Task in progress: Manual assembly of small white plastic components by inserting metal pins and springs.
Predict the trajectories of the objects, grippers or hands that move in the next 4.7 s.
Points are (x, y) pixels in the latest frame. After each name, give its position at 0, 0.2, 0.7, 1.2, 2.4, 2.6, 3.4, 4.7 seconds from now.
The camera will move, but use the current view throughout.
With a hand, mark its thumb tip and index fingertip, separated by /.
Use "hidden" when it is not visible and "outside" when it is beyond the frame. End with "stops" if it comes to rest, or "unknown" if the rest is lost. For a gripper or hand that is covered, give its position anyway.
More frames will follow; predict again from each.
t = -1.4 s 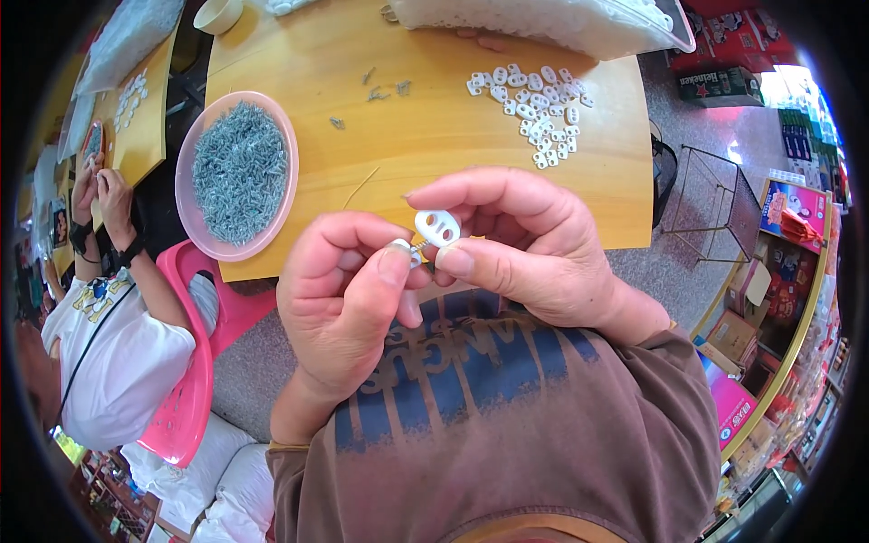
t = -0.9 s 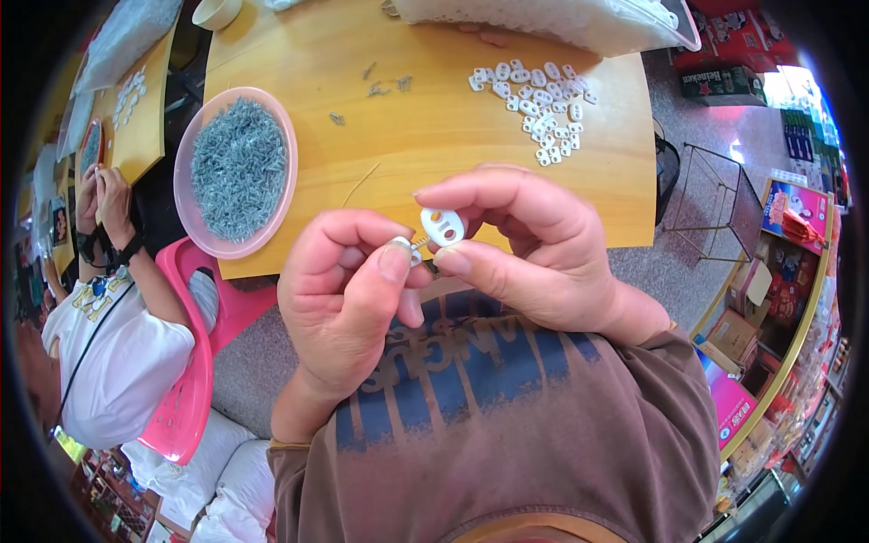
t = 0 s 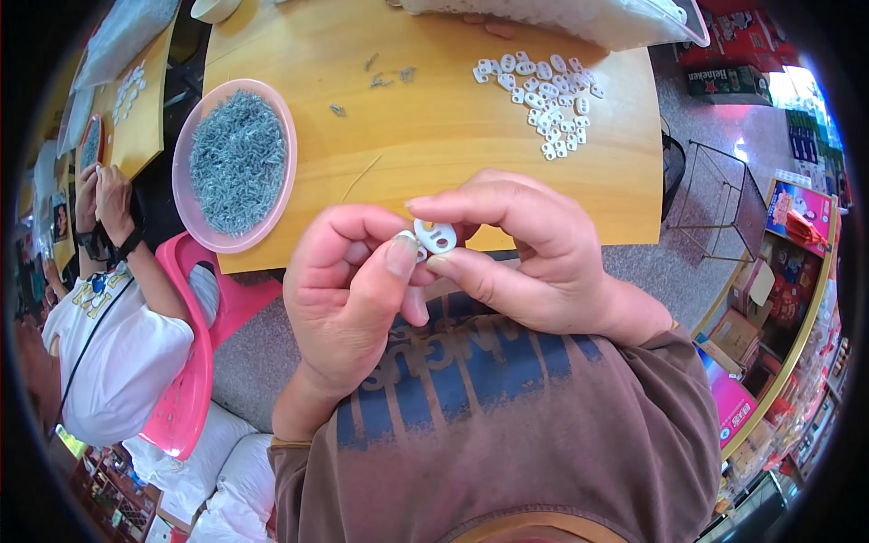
white oval two-hole plastic housing: (436, 235) (434, 233) (426, 223) (418, 220) (418, 232) (419, 232) (423, 251) (422, 249)
small white plastic plunger with spring: (411, 246) (414, 244) (409, 244) (401, 239) (413, 253) (417, 254) (419, 272) (416, 263)
left hand: (399, 248)/(395, 219) (397, 256)/(390, 216) (399, 265)/(381, 219) (394, 262)/(369, 221) (424, 273)/(394, 208) (426, 280)/(397, 216) (420, 297)/(384, 230) (416, 285)/(394, 226)
right hand: (446, 259)/(419, 207) (446, 264)/(421, 205) (445, 256)/(411, 197) (433, 251)/(403, 195) (442, 251)/(407, 223) (447, 248)/(414, 224) (448, 287)/(405, 233) (437, 288)/(410, 228)

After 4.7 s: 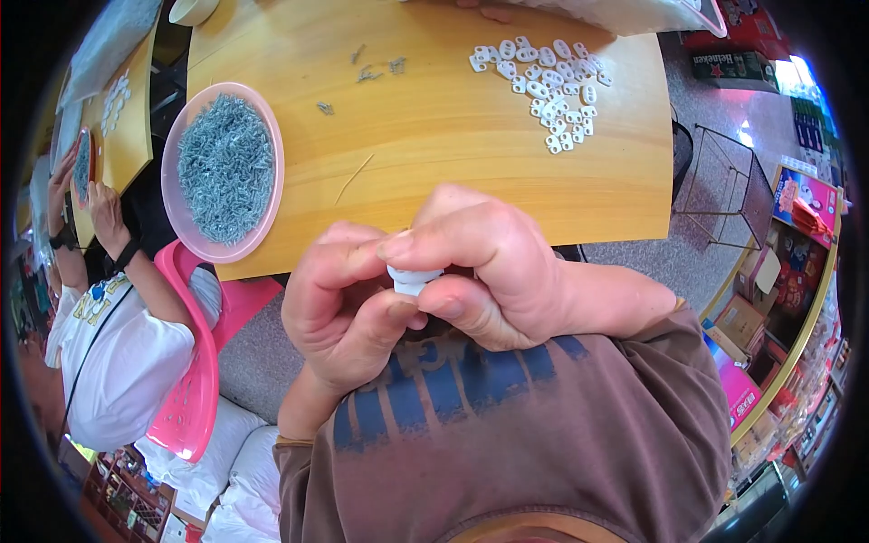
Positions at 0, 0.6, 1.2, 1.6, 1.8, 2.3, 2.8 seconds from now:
white oval two-hole plastic housing: (414, 273) (411, 259) (410, 291) (415, 293) (411, 295) (400, 279) (394, 272)
small white plastic plunger with spring: (409, 288) (406, 272) (408, 306) (411, 306) (411, 304) (405, 293) (395, 280)
left hand: (410, 308)/(384, 245) (405, 297)/(376, 236) (402, 328)/(378, 266) (413, 326)/(385, 271) (418, 315)/(391, 275) (400, 309)/(373, 264) (392, 310)/(367, 263)
right hand: (431, 317)/(398, 255) (430, 303)/(396, 242) (420, 341)/(386, 278) (427, 330)/(391, 276) (433, 324)/(404, 281) (418, 348)/(371, 268) (413, 288)/(371, 242)

